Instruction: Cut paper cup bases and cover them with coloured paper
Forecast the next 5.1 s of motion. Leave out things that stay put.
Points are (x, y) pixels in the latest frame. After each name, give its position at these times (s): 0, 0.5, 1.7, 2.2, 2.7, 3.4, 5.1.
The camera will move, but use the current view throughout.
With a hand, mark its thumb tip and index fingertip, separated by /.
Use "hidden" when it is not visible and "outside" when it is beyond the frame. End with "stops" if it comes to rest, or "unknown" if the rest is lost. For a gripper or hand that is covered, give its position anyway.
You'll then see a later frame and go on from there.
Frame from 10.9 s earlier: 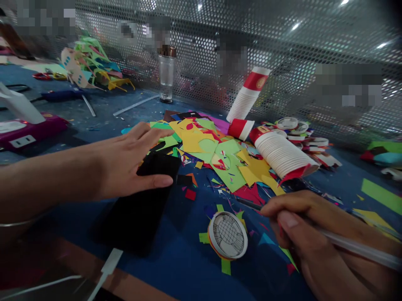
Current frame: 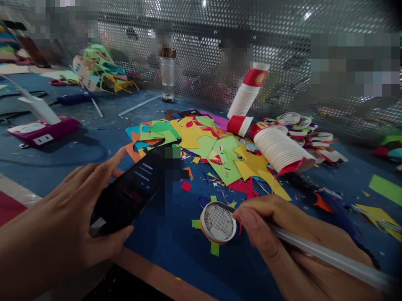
clear pen with black cap: (320, 253) (322, 253) (310, 198) (311, 203) (310, 204) (319, 211) (291, 198)
black smartphone: (135, 189) (147, 183) hidden (189, 207) (172, 160) (153, 105) (171, 96)
white charging cable: (97, 224) (99, 208) hidden (111, 284) (105, 222) (99, 158) (108, 125)
left hand: (128, 211)/(128, 151) (121, 207)/(136, 154) unknown
right hand: (245, 213)/(236, 225) (245, 213)/(237, 224) (259, 168)/(244, 160) (260, 172)/(244, 165) (260, 175)/(242, 167) (265, 176)/(247, 174) (247, 175)/(236, 182)

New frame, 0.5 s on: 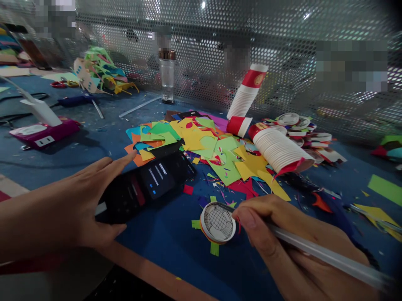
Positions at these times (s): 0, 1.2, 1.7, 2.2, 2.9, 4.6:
clear pen with black cap: (319, 252) (308, 198) (308, 203) (307, 204) (316, 211) (289, 198)
black smartphone: (148, 184) hidden (189, 207) (173, 161) (154, 106) (171, 98)
white charging cable: (100, 209) hidden (113, 283) (107, 222) (100, 159) (109, 127)
right hand: (244, 213)/(236, 224) (258, 169)/(243, 161) (259, 172)/(243, 165) (258, 175)/(241, 168) (263, 176)/(246, 175) (246, 175)/(236, 182)

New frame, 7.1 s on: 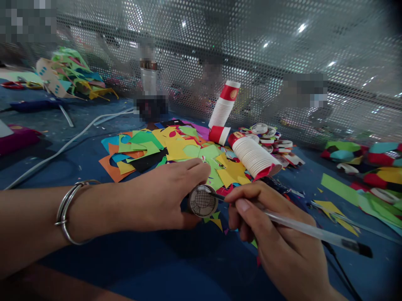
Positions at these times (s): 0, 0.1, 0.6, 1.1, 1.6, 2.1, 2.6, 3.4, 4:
clear pen with black cap: (292, 224) (292, 224) (294, 226) (294, 232) (293, 237) (284, 236) (292, 231) (300, 238) (290, 238)
left hand: (199, 214)/(204, 191) (199, 215)/(205, 192) (198, 214)/(205, 193) (198, 208)/(205, 188) (198, 208)/(205, 187) (200, 214)/(205, 194) (199, 216)/(208, 199) (200, 207)/(207, 186) (200, 211)/(205, 192)
right hand: (239, 195)/(229, 204) (238, 195)/(227, 204) (239, 197)/(229, 206) (241, 201)/(231, 211) (237, 205)/(225, 218) (228, 209)/(217, 219) (236, 200)/(225, 210) (240, 202)/(230, 213) (231, 207)/(221, 220)

